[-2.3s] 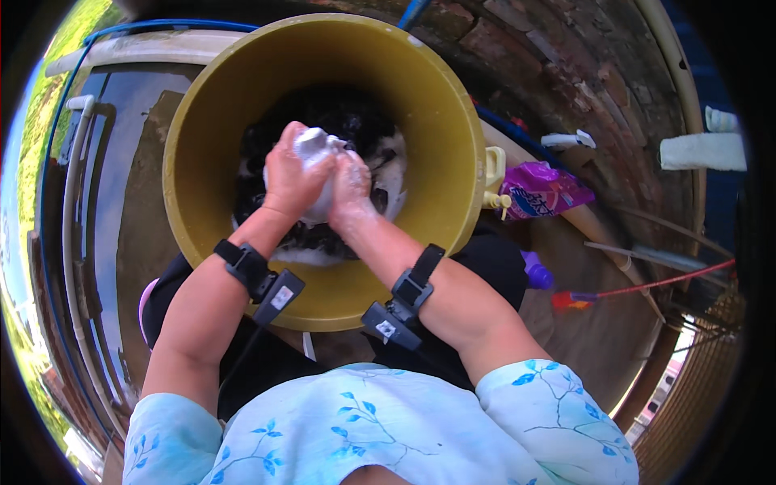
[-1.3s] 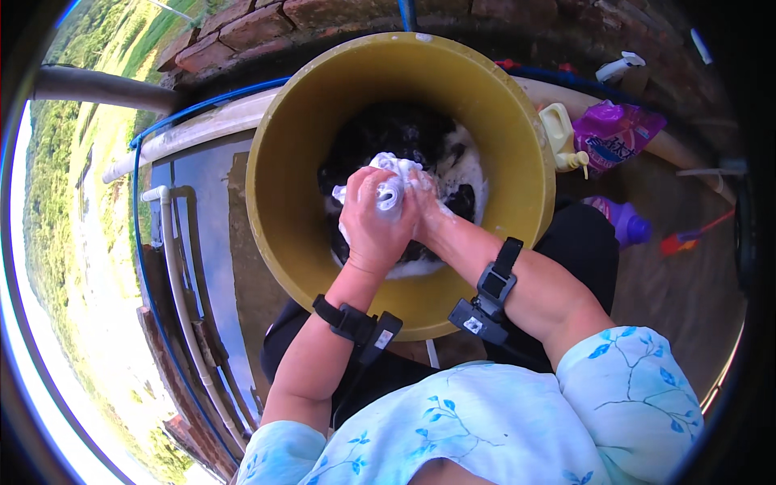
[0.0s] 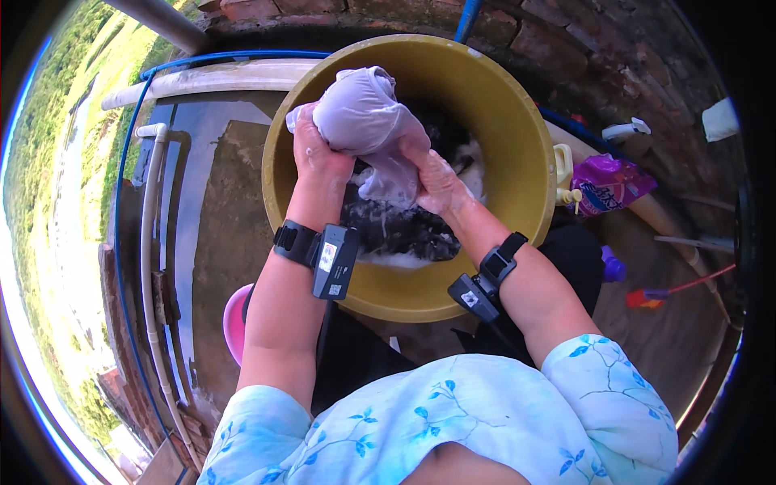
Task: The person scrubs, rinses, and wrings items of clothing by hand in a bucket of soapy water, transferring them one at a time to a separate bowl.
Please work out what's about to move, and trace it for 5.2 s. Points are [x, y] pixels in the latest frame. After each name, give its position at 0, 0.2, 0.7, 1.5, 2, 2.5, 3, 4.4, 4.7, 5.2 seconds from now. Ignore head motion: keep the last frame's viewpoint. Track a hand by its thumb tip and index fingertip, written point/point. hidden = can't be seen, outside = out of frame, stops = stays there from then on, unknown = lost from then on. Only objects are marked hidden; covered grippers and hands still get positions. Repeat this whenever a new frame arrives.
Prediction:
pale lavender garment: [370, 125] [382, 138] [409, 153] [433, 165] [426, 175] [427, 136] [443, 154] [143, 186] [203, 345] [273, 367]
left hand: [315, 99]/[328, 91] [335, 120]/[344, 115] [368, 123]/[383, 122] [452, 186]/[434, 158] [435, 164]/[420, 150] [451, 144]/[438, 117] [459, 161]/[446, 143] [100, 168]/[109, 154] [191, 318]/[187, 313] [219, 310]/[217, 301]
right hand: [409, 133]/[377, 133] [421, 107]/[396, 104] [434, 121]/[408, 116] [447, 128]/[415, 127] [433, 146]/[406, 145] [457, 95]/[418, 100] [459, 127]/[431, 128] [438, 131]/[431, 132] [415, 171]/[416, 168] [439, 240]/[442, 209]

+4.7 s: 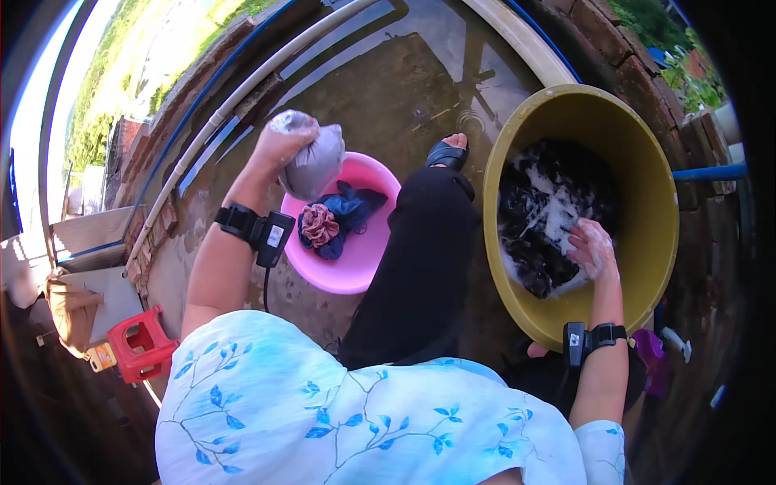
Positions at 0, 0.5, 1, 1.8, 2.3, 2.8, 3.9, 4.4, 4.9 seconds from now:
pale lavender garment: [312, 160] [325, 239] stops
black garment: [540, 242] [536, 244] [566, 246] [685, 241] [586, 220] [594, 230] [633, 268] [623, 256] [610, 228]
left hand: [320, 128]/[318, 122] [330, 149]/[334, 141] [583, 87]/[582, 77] [661, 159]/[663, 150] [589, 183]/[585, 184] [603, 237]/[591, 237] [655, 175]/[660, 167] [651, 154]/[648, 151] [604, 95]/[605, 98]
right hand: [583, 220]/[578, 218] [536, 278]/[552, 260] [595, 237]/[593, 229] unknown

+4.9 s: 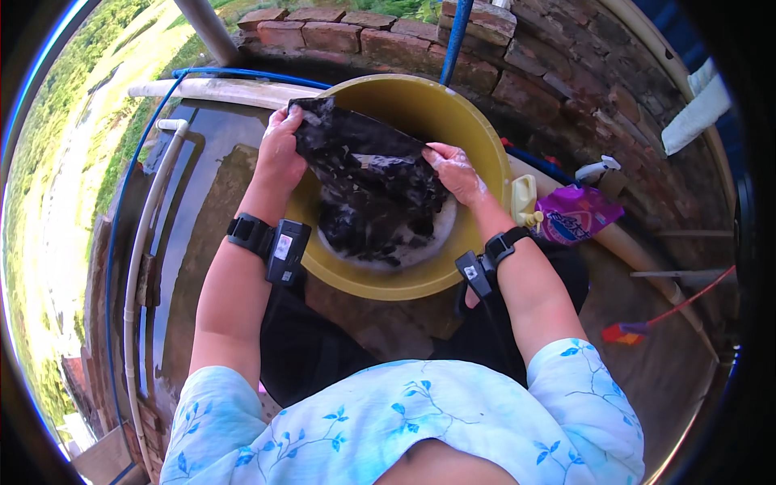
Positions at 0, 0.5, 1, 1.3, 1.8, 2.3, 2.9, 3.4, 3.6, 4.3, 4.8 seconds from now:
black garment: [370, 179] [389, 200] [381, 190] [379, 192] [380, 193] [387, 190] [388, 187] [393, 193] [385, 192] [394, 201] [382, 191]
left hand: [299, 103]/[306, 103] [393, 166]/[391, 152] [351, 135]/[362, 137] [355, 137]/[363, 139] [359, 138]/[367, 140] [362, 135]/[376, 138] [396, 162]/[389, 179] [378, 149]/[376, 159] [361, 161]/[354, 159] [396, 160]/[391, 179] [364, 143]/[351, 144]
right hand: [420, 150]/[416, 150] [377, 152]/[375, 149] [551, 206]/[549, 213] [536, 215]/[526, 227] [537, 212]/[526, 227] [539, 145]/[521, 162] [404, 164]/[388, 169] [418, 151]/[402, 153] [405, 165]/[394, 170] [400, 177]/[377, 178] [424, 147]/[413, 148]

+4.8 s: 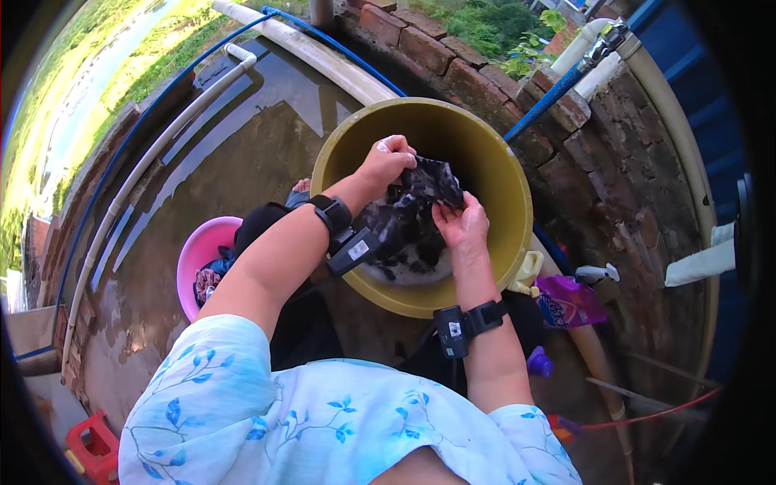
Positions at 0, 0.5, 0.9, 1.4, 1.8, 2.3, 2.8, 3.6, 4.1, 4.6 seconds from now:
black garment: [412, 212] [406, 214] [421, 209] [435, 218] [427, 212] [423, 223] [405, 195] [422, 194] [412, 220] [409, 209]
left hand: [417, 163]/[406, 158] [476, 204]/[472, 197] [485, 220]/[467, 221] [446, 192]/[433, 192] [472, 247]/[467, 238] [450, 181]/[439, 186] [432, 150]/[433, 154] [420, 142]/[424, 140] [470, 210]/[457, 217] [438, 150]/[420, 159]
right hand: [464, 190]/[454, 187] [468, 203]/[444, 196] [468, 198]/[446, 190] [467, 191]/[455, 188] [468, 197]/[443, 191] [455, 190]/[438, 181] [418, 192]/[427, 182] [484, 181]/[477, 175] [470, 195]/[454, 212] [417, 190]/[417, 197]

